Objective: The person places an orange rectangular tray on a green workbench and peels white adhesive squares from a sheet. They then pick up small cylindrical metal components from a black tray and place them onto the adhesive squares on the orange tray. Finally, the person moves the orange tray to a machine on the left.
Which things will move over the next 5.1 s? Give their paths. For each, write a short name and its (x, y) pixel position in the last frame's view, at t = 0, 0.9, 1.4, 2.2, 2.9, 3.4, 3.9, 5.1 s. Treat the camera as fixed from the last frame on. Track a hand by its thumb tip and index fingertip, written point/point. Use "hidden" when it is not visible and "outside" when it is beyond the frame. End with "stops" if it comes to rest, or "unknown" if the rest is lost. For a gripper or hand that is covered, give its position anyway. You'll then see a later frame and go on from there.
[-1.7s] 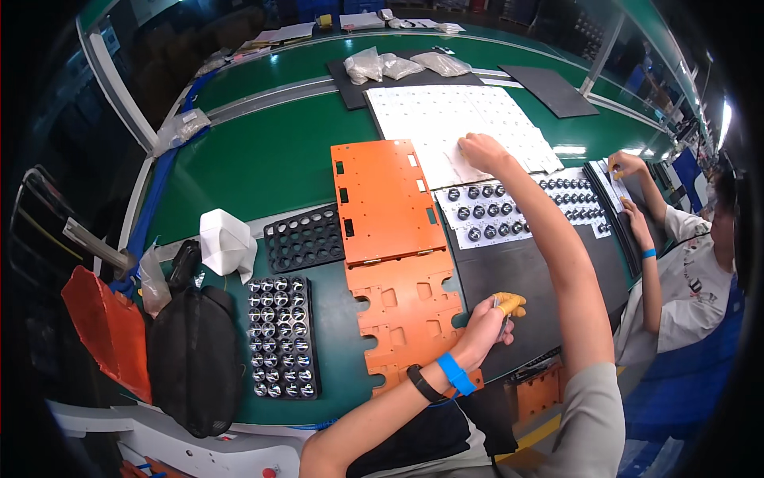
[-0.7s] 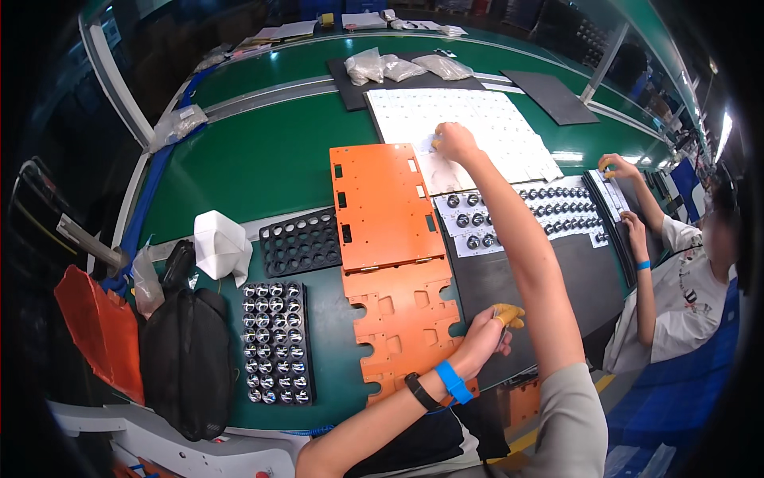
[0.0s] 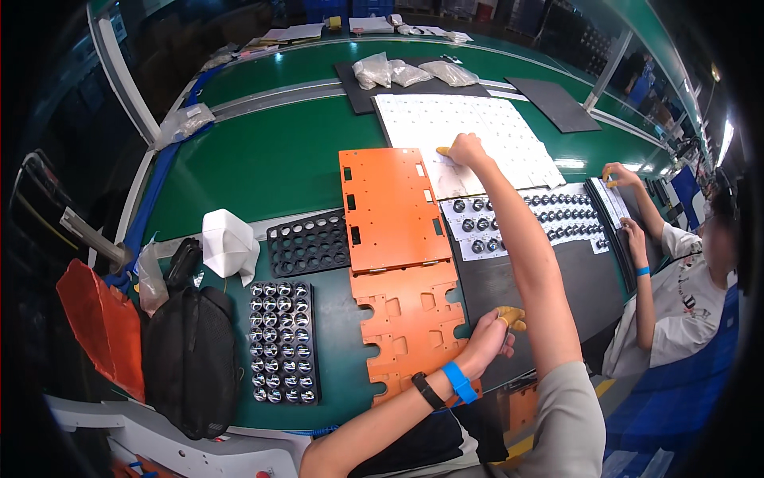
stack of small white square plates: (504, 333) (504, 330) hidden hidden hidden (497, 323) (486, 354) (337, 417)
left hand: (505, 320)/(520, 315) (504, 316)/(522, 314) (505, 321)/(521, 318) (512, 318)/(523, 322) (515, 315)/(524, 325) (509, 300)/(521, 310) (477, 307)/(511, 303) (312, 387)/(337, 374)
right hand: (438, 151)/(457, 144) (446, 158)/(457, 149) (425, 156)/(438, 141) (422, 151)/(426, 139) (424, 156)/(431, 152) (465, 170)/(474, 156) (496, 351)/(498, 313) (350, 439)/(319, 413)

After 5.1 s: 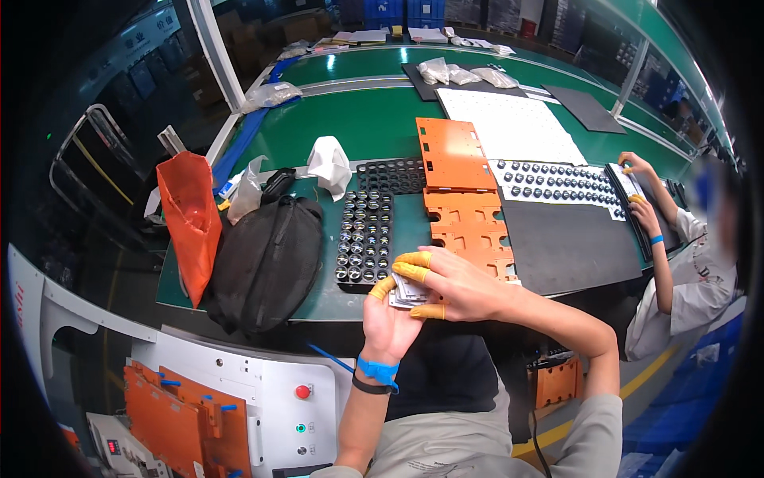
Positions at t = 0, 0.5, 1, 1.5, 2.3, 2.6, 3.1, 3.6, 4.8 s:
stack of small white square plates: (407, 293) (408, 297) (409, 308) (403, 311) (413, 302) (411, 309) (418, 319) (436, 312) (450, 283)
small white square plate: hidden hidden hidden hidden (426, 289) (438, 294) (448, 297) (468, 284) (518, 232)
small black cylindrical component: hidden hidden hidden hidden (424, 263) (435, 293) (443, 305) (458, 292) hidden
left hand: (387, 272)/(411, 258) (382, 273)/(416, 264) (391, 287)/(417, 280) (390, 295)/(410, 281) (400, 292)/(417, 272) (415, 302)/(423, 274) (443, 315)/(433, 284) (469, 306)/(455, 268) (477, 277)/(457, 250)
right hand: (416, 313)/(400, 269) (419, 316)/(401, 269) (409, 319)/(392, 273) (380, 213)/(389, 204) (431, 269)/(433, 254) (445, 303)/(439, 282) (452, 313)/(448, 290) (470, 304)/(462, 291) (512, 242)/(513, 250)

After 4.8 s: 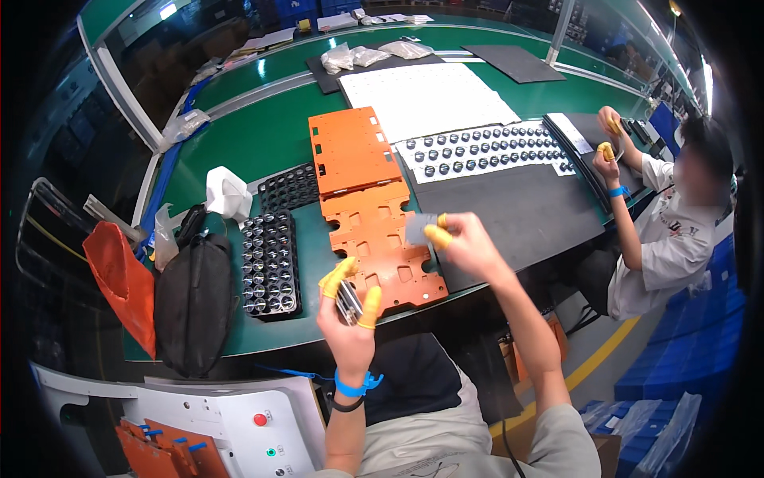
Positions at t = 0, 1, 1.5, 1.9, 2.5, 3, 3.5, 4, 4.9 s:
stack of small white square plates: (349, 301) (347, 289) (326, 329) (310, 335) (320, 324) (316, 339) (328, 347) (334, 342) (346, 321)
small white square plate: (419, 228) (406, 206) (399, 209) stops
small white square plate: hidden hidden hidden hidden (312, 322) (324, 327) (335, 328) (338, 326) (423, 227)
small black cylindrical component: hidden hidden hidden hidden (309, 250) (354, 316) (358, 318) (355, 316) hidden
left hand: (379, 289)/(352, 263) (353, 290)/(348, 267) (301, 321)/(327, 294) (287, 329)/(306, 298) (308, 322)/(316, 292) (328, 345)/(321, 292) (375, 340)/(333, 301) (376, 331)/(339, 301) (377, 303)/(346, 284)
right hand: (427, 233)/(433, 240) (413, 207)/(426, 213) (329, 217)/(338, 209) (275, 223)/(277, 207) (314, 258)/(310, 240) (365, 328)/(351, 300) (364, 327)/(362, 307) (360, 326)/(358, 305) (431, 223)/(450, 236)

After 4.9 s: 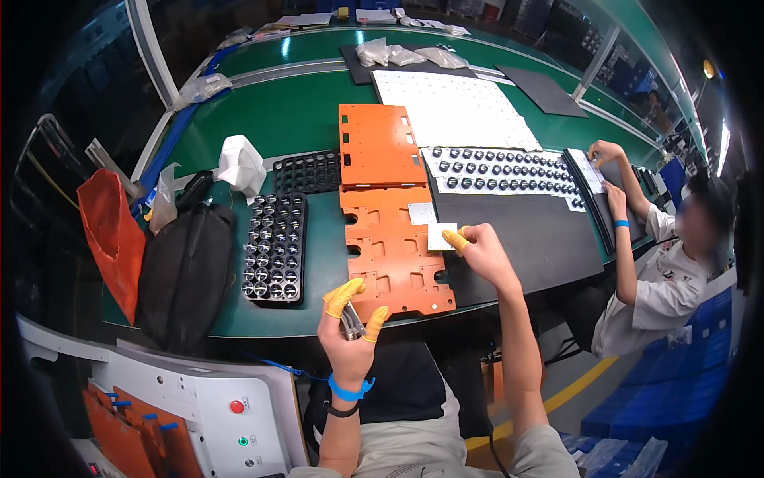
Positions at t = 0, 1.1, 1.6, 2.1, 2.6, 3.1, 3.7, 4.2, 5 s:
stack of small white square plates: (351, 319) (308, 340) (263, 348) (276, 351) (316, 358) (328, 351) (366, 336) (335, 328) (313, 329)
small white square plate: (443, 237) hidden (427, 243) stops
small white square plate: hidden hidden hidden (280, 341) (334, 341) (352, 344) (385, 314) (434, 274) (432, 274)
small black cylindrical component: hidden hidden hidden (289, 270) (348, 337) (364, 345) (394, 315) hidden hidden
left hand: (386, 305)/(357, 281) (287, 329)/(298, 306) (224, 345)/(246, 307) (268, 367)/(254, 313) (363, 369)/(314, 313) (374, 359)/(341, 309) (405, 324)/(373, 293) (355, 308)/(347, 289) (314, 335)/(306, 295)
right hand: (446, 233)/(461, 249) (391, 233)/(394, 232) (265, 289)/(281, 277) (282, 280)/(293, 272) (363, 350)/(345, 324) (384, 349)/(365, 331) (399, 330)/(399, 304) (441, 271)/(450, 287) (444, 270)/(461, 276)

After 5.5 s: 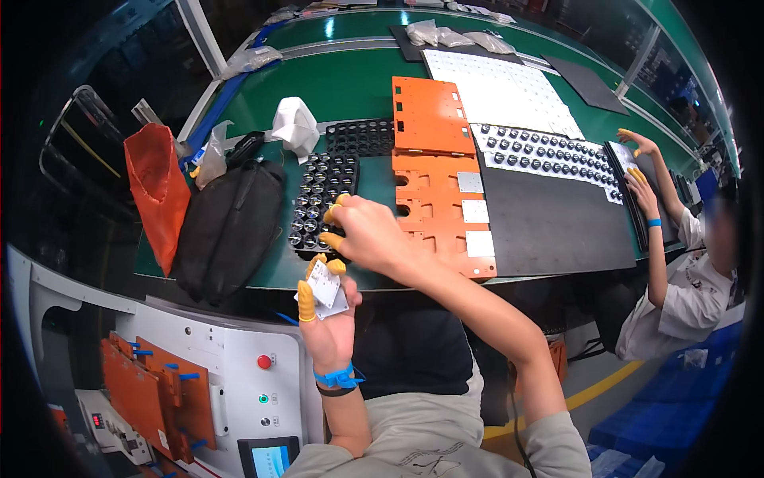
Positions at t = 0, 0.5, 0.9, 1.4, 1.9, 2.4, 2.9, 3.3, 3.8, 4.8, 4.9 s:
stack of small white square plates: (325, 293) (302, 295) (310, 299) (327, 308) (340, 300) (358, 289) (373, 283) hidden hidden (336, 297) (336, 294)
small white square plate: (322, 283) (305, 283) (329, 276) (347, 278) (366, 276) (388, 262) (413, 267) (395, 248) (405, 246) (410, 242) (410, 242)
small black cylindrical component: hidden hidden (344, 278) (356, 270) (371, 269) (388, 256) hidden hidden hidden hidden hidden
left hand: (295, 282)/(319, 257) (275, 290)/(300, 259) (318, 295)/(311, 257) (360, 306)/(327, 255) (370, 297)/(347, 251) (380, 273)/(372, 247) (394, 268)/(390, 260) (375, 243)/(362, 252) (393, 246)/(377, 256) (328, 287)/(333, 259) (325, 281)/(335, 257)
right hand: (327, 237)/(337, 221) (317, 220)/(331, 213) (358, 284)/(346, 266) (373, 282)/(359, 256) (390, 281)/(389, 263) (400, 274)/(392, 242) (410, 274)/(403, 251) (467, 254)/(464, 230) (469, 263)/(465, 240) (316, 217)/(327, 207) (315, 216)/(327, 206)

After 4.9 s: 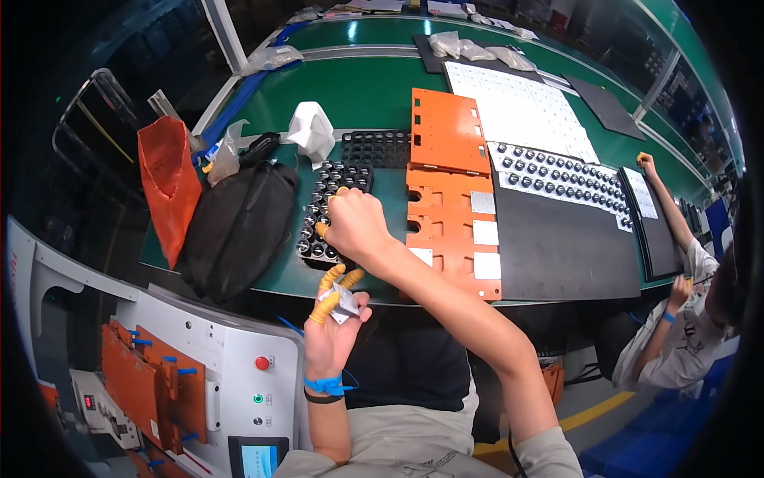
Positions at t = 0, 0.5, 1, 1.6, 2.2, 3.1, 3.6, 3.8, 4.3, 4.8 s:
stack of small white square plates: (340, 305) (346, 301) (356, 313) (363, 304) (370, 295) hidden hidden hidden hidden (327, 292)
small white square plate: hidden (349, 293) (376, 297) (382, 315) (394, 285) (404, 234) (413, 231) (415, 231) (420, 227) (420, 227)
small black cylindrical component: hidden (371, 273) (388, 291) (393, 307) (401, 279) hidden hidden hidden hidden hidden
left hand: (331, 292)/(342, 268) (335, 300)/(353, 269) (372, 307)/(375, 264) (371, 315)/(389, 290) (392, 278)/(398, 262) (400, 235)/(383, 236) (408, 228)/(390, 236) (408, 230)/(391, 237) (344, 279)/(345, 260) (307, 289)/(321, 259)
right hand: (326, 224)/(339, 216) (377, 285)/(379, 259) (400, 306)/(394, 278) (421, 314)/(410, 302) (413, 313)/(414, 277) (454, 257)/(459, 225) (473, 263)/(478, 236) (442, 266)/(445, 240) (343, 212)/(349, 202) (335, 209)/(347, 199)

